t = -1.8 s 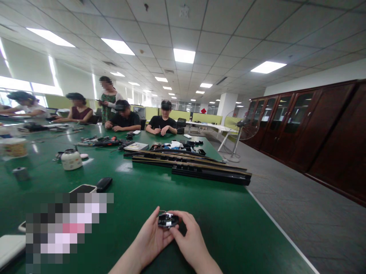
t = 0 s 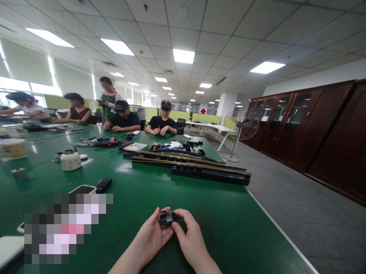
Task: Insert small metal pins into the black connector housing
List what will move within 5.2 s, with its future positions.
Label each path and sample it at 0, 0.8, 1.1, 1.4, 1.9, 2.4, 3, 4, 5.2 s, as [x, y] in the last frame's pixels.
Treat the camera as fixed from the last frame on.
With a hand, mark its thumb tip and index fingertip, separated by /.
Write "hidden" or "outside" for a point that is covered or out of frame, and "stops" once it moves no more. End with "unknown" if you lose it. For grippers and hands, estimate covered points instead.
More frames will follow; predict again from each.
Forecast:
small metal pin insert: [169, 218] [173, 214] [173, 213] [174, 214] [173, 214] [173, 216] [173, 219] [187, 209] [185, 212]
left hand: [163, 209]/[168, 208] [169, 218]/[170, 207] [167, 215]/[169, 206] [168, 216]/[170, 205] [166, 211]/[171, 204] [162, 207]/[171, 204] [165, 210]/[171, 207] stops
right hand: [176, 224]/[173, 214] [179, 218]/[177, 210] [179, 218]/[177, 210] [177, 222]/[176, 210] [177, 222]/[174, 214] [177, 223]/[174, 215] [176, 225]/[173, 218] [188, 212]/[188, 204] [185, 215]/[184, 207]

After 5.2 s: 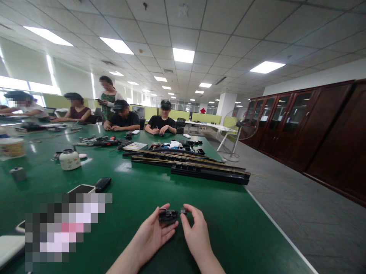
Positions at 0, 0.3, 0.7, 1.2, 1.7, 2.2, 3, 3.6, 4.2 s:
black connector housing: [168, 216] [168, 217] [169, 218] [169, 221] [168, 220] [172, 217] [169, 225] stops
small metal pin insert: [184, 211] [176, 214] [175, 215] [172, 221] [169, 220] [173, 215] [171, 223] stops
left hand: [164, 209]/[167, 204] [164, 208]/[168, 204] [164, 209]/[169, 206] [166, 211]/[171, 211] [164, 208]/[170, 210] [171, 225]/[170, 210] [167, 232]/[169, 221] stops
right hand: [184, 214]/[183, 207] [178, 218]/[177, 212] [177, 220]/[176, 213] [175, 229]/[171, 223] [176, 227]/[173, 214] [178, 220]/[177, 209] [178, 224]/[174, 217] [174, 233]/[171, 225] [174, 232]/[171, 225]

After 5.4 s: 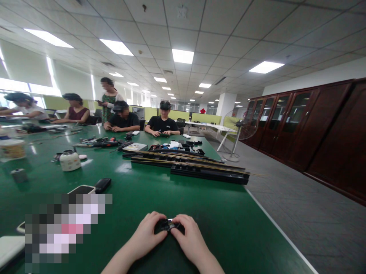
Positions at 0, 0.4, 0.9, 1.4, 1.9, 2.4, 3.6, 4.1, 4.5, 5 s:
black connector housing: [169, 225] [168, 224] [170, 225] [170, 225] [169, 225] [168, 225] [170, 218] stops
small metal pin insert: [171, 224] [174, 221] [183, 213] [188, 210] [186, 214] [172, 221] [172, 218] stops
left hand: [165, 231]/[168, 222] [163, 233]/[167, 222] [163, 234]/[168, 221] [163, 235]/[168, 220] [162, 234]/[168, 219] [162, 234]/[168, 219] [168, 224]/[168, 207] [169, 220]/[168, 211] [169, 221]/[168, 210] [170, 223]/[170, 209]
right hand: [174, 229]/[171, 225] [177, 224]/[173, 218] [183, 216]/[182, 209] [189, 213]/[188, 206] [186, 216]/[184, 212] [176, 223]/[174, 217] [175, 227]/[174, 213] [175, 221]/[176, 210] [176, 218]/[177, 210] [174, 224]/[173, 214]

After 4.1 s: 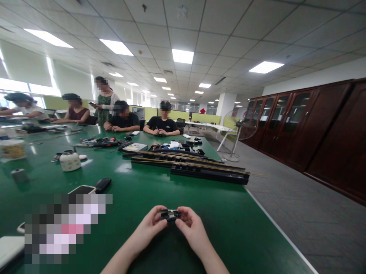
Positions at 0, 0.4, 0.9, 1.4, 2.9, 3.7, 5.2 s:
small metal pin insert: [171, 215] [172, 214] [173, 216] [174, 218] [188, 208] [173, 222] [172, 220]
left hand: [169, 220]/[168, 211] [169, 221]/[169, 210] [170, 223]/[170, 209] [171, 226]/[170, 212] [171, 227]/[170, 212] [171, 228]/[171, 214] [166, 227]/[167, 218]
right hand: [176, 221]/[177, 210] [177, 218]/[177, 210] [174, 224]/[173, 214] [176, 224]/[173, 218] [189, 210]/[188, 204] [174, 230]/[171, 223] [177, 221]/[174, 218]

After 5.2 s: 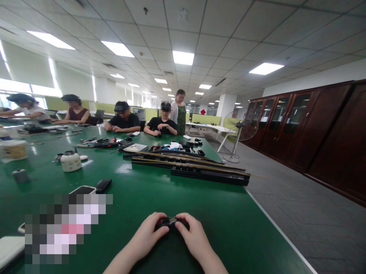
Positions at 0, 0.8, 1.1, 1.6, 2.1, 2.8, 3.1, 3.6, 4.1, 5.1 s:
small metal pin insert: [172, 221] [171, 223] [172, 225] [173, 225] [173, 225] [174, 223] [180, 218] [187, 212] [189, 210] [173, 223]
left hand: [166, 228]/[167, 219] [164, 232]/[169, 217] [163, 236]/[168, 221] stops
right hand: [177, 222]/[175, 219] [177, 229]/[175, 220] [178, 231]/[174, 221] [175, 233]/[173, 224] [176, 235]/[173, 225] [179, 227]/[176, 221] [182, 220]/[180, 214] [188, 214]/[187, 207] [190, 212]/[188, 206] [176, 226]/[174, 220]

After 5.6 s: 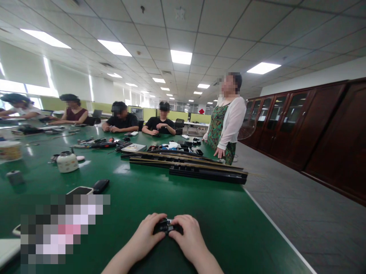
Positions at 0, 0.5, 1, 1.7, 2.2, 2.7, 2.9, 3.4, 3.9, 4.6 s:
black connector housing: [166, 226] [167, 226] [167, 226] [166, 223] [167, 221] [169, 217] stops
small metal pin insert: [170, 225] [170, 225] [170, 227] [170, 224] [170, 221] [170, 217] stops
left hand: [163, 233]/[168, 218] [162, 233]/[168, 218] [162, 236]/[168, 219] [166, 230]/[169, 217] [169, 228]/[168, 216] [169, 224]/[167, 211] [168, 224]/[168, 211] [168, 223]/[167, 212] [167, 222]/[167, 209] [167, 223]/[168, 212]
right hand: [172, 233]/[170, 227] [172, 233]/[170, 228] [172, 236]/[169, 228] [172, 229]/[168, 223] [172, 227]/[169, 221] [175, 221]/[174, 210] stops

